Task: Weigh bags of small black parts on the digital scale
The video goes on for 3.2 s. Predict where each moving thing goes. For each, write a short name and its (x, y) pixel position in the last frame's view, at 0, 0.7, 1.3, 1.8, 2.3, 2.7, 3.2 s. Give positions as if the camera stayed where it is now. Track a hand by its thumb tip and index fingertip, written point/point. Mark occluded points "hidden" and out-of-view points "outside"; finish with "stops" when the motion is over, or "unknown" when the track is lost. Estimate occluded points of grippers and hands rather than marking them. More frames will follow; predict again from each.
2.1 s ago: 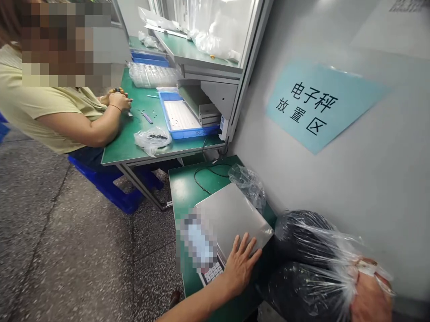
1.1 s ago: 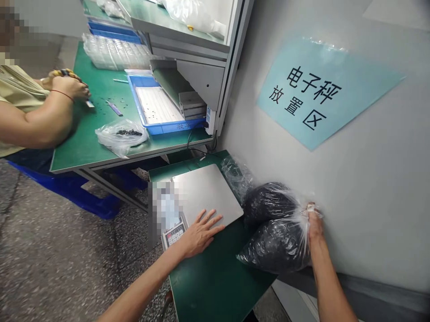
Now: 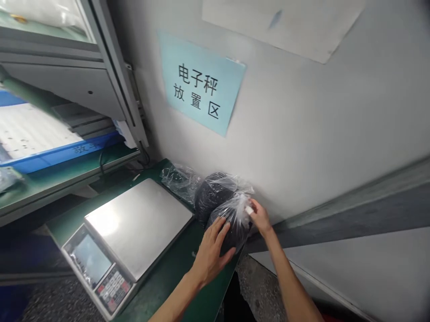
large bag of black parts: (230, 225) (231, 248) (225, 242) (221, 232) stops
small knotted bag of black parts: hidden hidden hidden hidden hidden (169, 317) outside
left hand: (228, 246)/(228, 225) (222, 240)/(223, 226) (222, 246)/(213, 213) outside/(169, 317) outside outside outside
right hand: (244, 208)/(244, 201) (236, 225)/(236, 210) (289, 205)/(288, 195) outside (182, 310)/(173, 296) (210, 280)/(200, 269) outside

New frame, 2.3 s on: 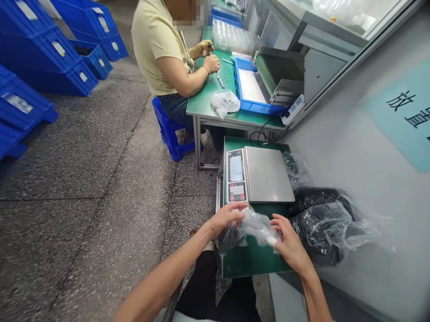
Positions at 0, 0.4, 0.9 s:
small knotted bag of black parts: (230, 236) (237, 235) (242, 234)
small knotted bag of black parts: hidden (253, 230) (265, 230)
left hand: (245, 214)/(248, 207) (233, 198)/(238, 202) (234, 199)/(244, 204)
right hand: (272, 237)/(269, 225) (292, 246)/(286, 232) (242, 242)/(247, 224)

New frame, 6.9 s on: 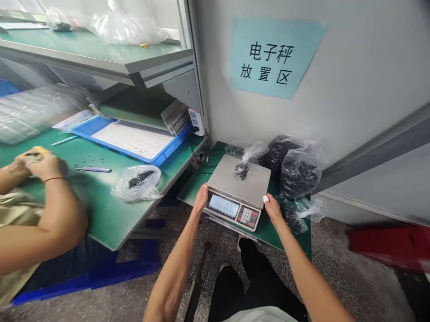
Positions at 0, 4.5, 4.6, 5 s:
empty clear plastic bag: hidden (337, 216) (335, 207) (309, 242)
right hand: (262, 198)/(261, 193) (367, 241)/(349, 227) (366, 240)/(347, 229) (307, 264)/(295, 263)

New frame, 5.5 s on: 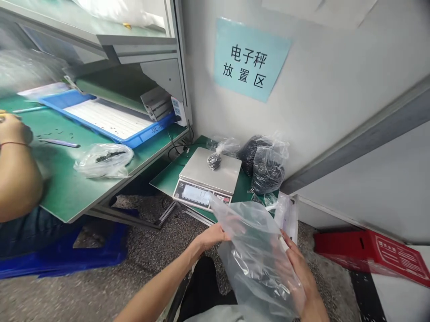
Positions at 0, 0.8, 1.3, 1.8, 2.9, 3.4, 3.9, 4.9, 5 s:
small knotted bag of black parts: (215, 160) (215, 160) (215, 160) hidden (259, 226) (244, 198) (244, 208) stops
empty clear plastic bag: (257, 258) (224, 235) (202, 215) (186, 188) (217, 173) (216, 172) stops
left hand: (235, 239)/(242, 225) (189, 232)/(196, 222) (171, 196)/(175, 202) (167, 162)/(167, 168) (207, 156)/(206, 149) (215, 164)/(217, 157) (172, 245)/(176, 239) (188, 272)/(192, 268) (188, 272)/(192, 268)

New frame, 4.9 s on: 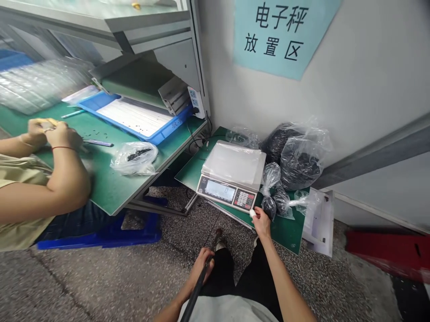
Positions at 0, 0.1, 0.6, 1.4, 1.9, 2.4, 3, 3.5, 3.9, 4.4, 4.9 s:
left hand: (214, 262)/(217, 258) (213, 262)/(217, 258) (211, 260)/(213, 257) (197, 272)/(207, 254) (200, 261)/(206, 252) (208, 250)/(213, 244) (212, 233)/(215, 232) (217, 236)/(219, 235) (220, 239)/(223, 237) (221, 242)/(225, 238) (218, 241)/(222, 238)
right hand: (252, 212)/(251, 208) (252, 212)/(251, 208) (253, 216)/(254, 211) (261, 160)/(256, 153) (251, 154)/(250, 149) (255, 154)/(252, 150) (255, 154)/(252, 150) (256, 153)/(253, 151) (264, 170)/(261, 166) (254, 213)/(252, 208) (250, 207)/(253, 209)

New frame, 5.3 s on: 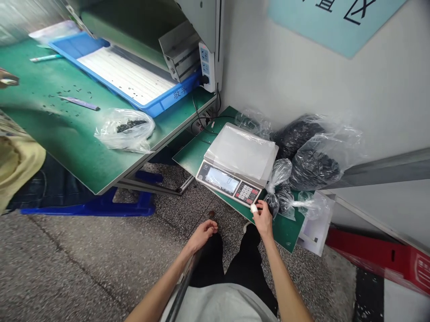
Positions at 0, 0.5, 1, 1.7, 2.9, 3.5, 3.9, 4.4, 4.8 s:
small knotted bag of black parts: (271, 200) (271, 200) (271, 201) (270, 196) (268, 191) (270, 194) (281, 208) (295, 215) (288, 218)
empty clear plastic bag: (243, 153) (243, 153) (243, 153) (243, 153) (244, 154) (241, 154) (247, 149) (217, 230) (257, 265)
left hand: (215, 230)/(217, 227) (214, 232)/(218, 228) (214, 233)/(217, 229) (212, 234)/(216, 230) (233, 135)/(239, 132) (248, 135)/(245, 133) (235, 128)/(236, 127) (226, 203)/(232, 207) (293, 238)/(293, 231)
right hand: (254, 206)/(256, 203) (280, 217)/(280, 211) (278, 206)/(279, 198) (269, 198)/(277, 192) (264, 193)/(270, 189) (270, 196)/(269, 191) (289, 201)/(284, 194) (308, 203)/(300, 193) (301, 205)/(297, 195)

